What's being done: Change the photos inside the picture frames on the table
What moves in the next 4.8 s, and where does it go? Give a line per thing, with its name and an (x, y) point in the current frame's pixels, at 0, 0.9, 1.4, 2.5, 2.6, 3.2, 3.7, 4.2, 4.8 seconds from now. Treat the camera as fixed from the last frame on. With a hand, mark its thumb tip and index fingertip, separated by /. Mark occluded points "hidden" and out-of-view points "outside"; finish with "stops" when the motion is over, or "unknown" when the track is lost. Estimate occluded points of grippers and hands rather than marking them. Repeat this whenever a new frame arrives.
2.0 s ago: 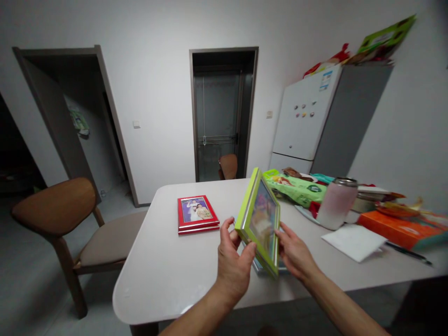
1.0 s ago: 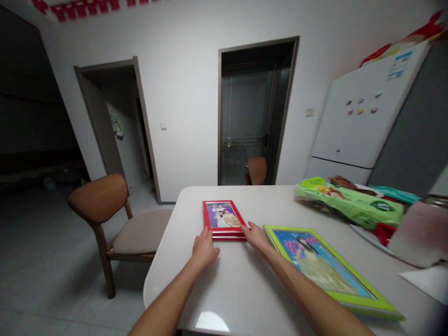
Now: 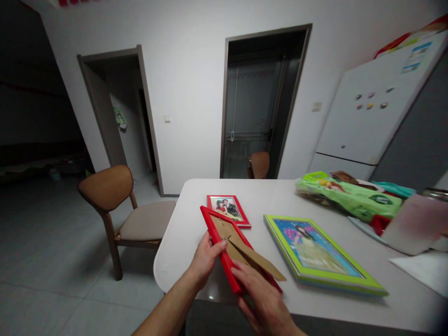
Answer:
larger red picture frame: (238, 252) (239, 262) (238, 262) (237, 259) (236, 257) (238, 261) (239, 264) (238, 262) (241, 256)
larger brown backing board: (239, 250) (234, 256) (233, 255) (229, 251) (228, 250) (233, 257) (199, 248) (180, 255) (171, 251)
purple wedding photo with cream back: hidden hidden hidden hidden hidden hidden (234, 264) (234, 264) (232, 245)
left hand: (229, 240)/(227, 228) (211, 261)/(210, 239) (210, 259)/(209, 237) (211, 256)/(208, 236) (212, 256)/(208, 236) (212, 254)/(209, 238) (186, 239)/(188, 231) (168, 249)/(165, 236) (251, 254)/(232, 228)
right hand: (244, 293)/(230, 269) (247, 257)/(242, 250) (238, 247)/(234, 246) (239, 264)/(228, 255) (243, 280)/(232, 275) (240, 262)/(235, 249) (221, 247)/(220, 238) (251, 249)/(251, 240) (250, 238)/(256, 222)

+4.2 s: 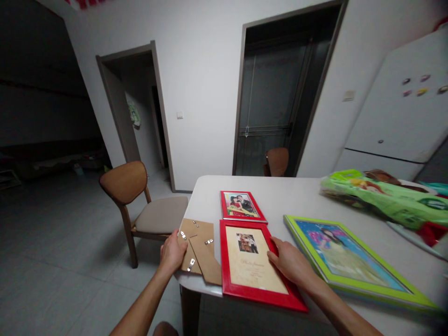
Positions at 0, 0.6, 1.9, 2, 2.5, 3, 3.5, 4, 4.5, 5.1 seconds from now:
larger brown backing board: (197, 249) (193, 246) (193, 246) (193, 246) (193, 246) (193, 246) (193, 246) (194, 247) (246, 251) (263, 252)
purple wedding photo with cream back: (253, 258) (255, 244) (225, 250) (223, 248) (238, 238) (260, 253) (258, 257) (258, 259) (258, 259) hidden
left hand: (184, 243)/(180, 230) (273, 254)/(251, 226) (218, 261)/(217, 238) (232, 277)/(229, 244) (229, 238)/(228, 226) (244, 278)/(239, 252) (241, 296)/(229, 254) (178, 288)/(184, 252) (240, 291)/(235, 252) (257, 287)/(252, 266)
right hand: (270, 249)/(270, 239) (271, 237)/(276, 221) (241, 242)/(238, 237) (235, 242)/(230, 239) (252, 234)/(246, 227) (269, 239)/(260, 232) (264, 239)/(265, 238) (201, 273)/(200, 252) (266, 275)/(254, 254) (277, 270)/(268, 258)

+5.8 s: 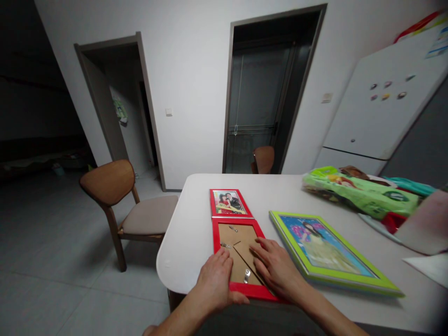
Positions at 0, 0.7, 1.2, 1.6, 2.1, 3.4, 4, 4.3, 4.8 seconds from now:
larger red picture frame: (244, 256) (243, 255) (243, 255) (244, 257) (241, 257) (324, 238) stops
smaller red picture frame: (230, 203) (230, 203) (230, 203) (230, 203) (230, 203) (230, 203) (233, 199) (233, 199) (232, 241)
red-dress couple photo with white back: (230, 202) (230, 202) (230, 202) (230, 202) (230, 202) (230, 202) (234, 197) (234, 198) (234, 238)
left hand: (250, 308)/(235, 258) (247, 307)/(236, 259) (245, 309)/(238, 264) (244, 310)/(234, 265) (249, 312)/(237, 266) (316, 268)/(303, 246) (238, 229)/(231, 215) (238, 223)/(231, 209) (254, 278)/(244, 251)
right hand: (255, 258)/(248, 252) (238, 259)/(229, 253) (225, 243)/(224, 247) (226, 238)/(225, 242) (233, 220)/(234, 224) (340, 222)/(331, 219) (271, 247)/(266, 231) (261, 250)/(257, 232) (265, 247)/(261, 234)

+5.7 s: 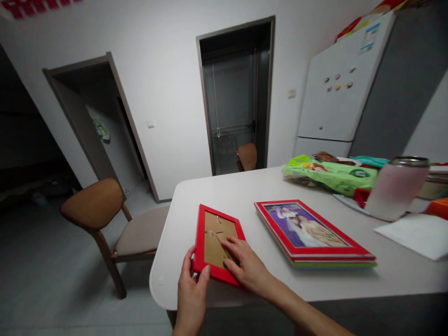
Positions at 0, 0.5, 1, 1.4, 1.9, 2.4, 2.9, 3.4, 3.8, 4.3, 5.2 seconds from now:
smaller red picture frame: (221, 243) (229, 252) (229, 252) (228, 253) (231, 253) (231, 252) (230, 251) (234, 250) (235, 250) (232, 245) (227, 254)
smaller brown backing board: (221, 242) (223, 250) (221, 250) (221, 250) (223, 250) (224, 251) (221, 251) (190, 253) (183, 260) (157, 264) (157, 264)
red-dress couple photo with white back: hidden hidden hidden hidden hidden hidden hidden (233, 248) (233, 248) (228, 237) (201, 252)
left hand: (207, 263)/(196, 245) (220, 294)/(219, 267) (227, 294)/(224, 263) (228, 296)/(221, 264) (226, 293)/(221, 263) (227, 292)/(221, 263) (228, 290)/(224, 267) (180, 251)/(177, 241) (173, 262)/(168, 248) (253, 265)/(242, 234) (183, 270)/(182, 258)
right hand: (227, 260)/(221, 242) (237, 274)/(224, 264) (216, 250)/(213, 247) (217, 231)/(218, 232) (229, 231)/(223, 224) (240, 238)/(237, 240) (235, 253)/(231, 241) (232, 240)/(230, 230) (253, 241)/(251, 228) (241, 230)/(246, 212) (241, 240)/(238, 229)

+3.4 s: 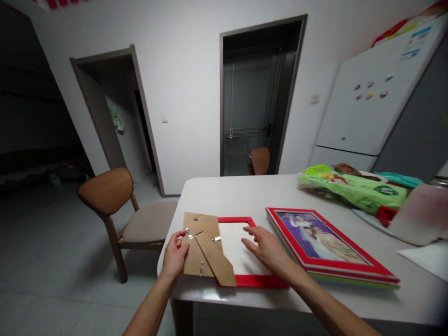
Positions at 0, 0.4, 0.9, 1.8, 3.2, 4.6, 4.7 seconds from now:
smaller brown backing board: (205, 246) (195, 253) (186, 250) (186, 250) (186, 250) (199, 244) (207, 240)
red-dress couple photo with white back: (242, 248) (242, 248) (239, 236) (210, 248) (246, 245) stops
left hand: (191, 243)/(188, 234) (182, 254)/(178, 239) (266, 266)/(257, 235) (192, 262)/(192, 250) (231, 269)/(230, 249) (194, 277)/(194, 248) (207, 280)/(206, 243)
right hand: (244, 240)/(242, 230) (264, 244)/(262, 232) (255, 231)/(259, 215) (252, 241)/(249, 231) unknown

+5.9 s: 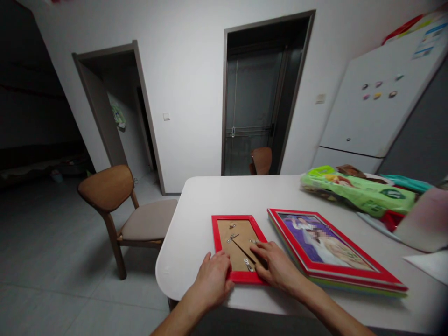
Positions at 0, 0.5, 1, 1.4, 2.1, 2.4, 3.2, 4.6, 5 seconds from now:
smaller red picture frame: (243, 247) (241, 247) (242, 249) (242, 250) (240, 249) (238, 249) (237, 254) (243, 256) (243, 256)
smaller brown backing board: (242, 245) (240, 245) (241, 247) (241, 248) (240, 247) (239, 247) (241, 252) (245, 256) (243, 255)
left hand: (234, 285)/(236, 270) (235, 283)/(231, 257) (235, 283)/(231, 258) (234, 286)/(231, 260) (233, 286)/(230, 261) (233, 287)/(230, 264) (236, 295)/(232, 266) (236, 298)/(232, 265) (234, 299)/(230, 264)
right hand: (259, 262)/(249, 249) (255, 243)/(251, 244) (256, 242)/(251, 243) (258, 245)/(252, 244) (236, 266)/(231, 269) (242, 265)/(232, 265) (223, 243)/(223, 252) (231, 226)/(233, 225) (233, 223)/(237, 222)

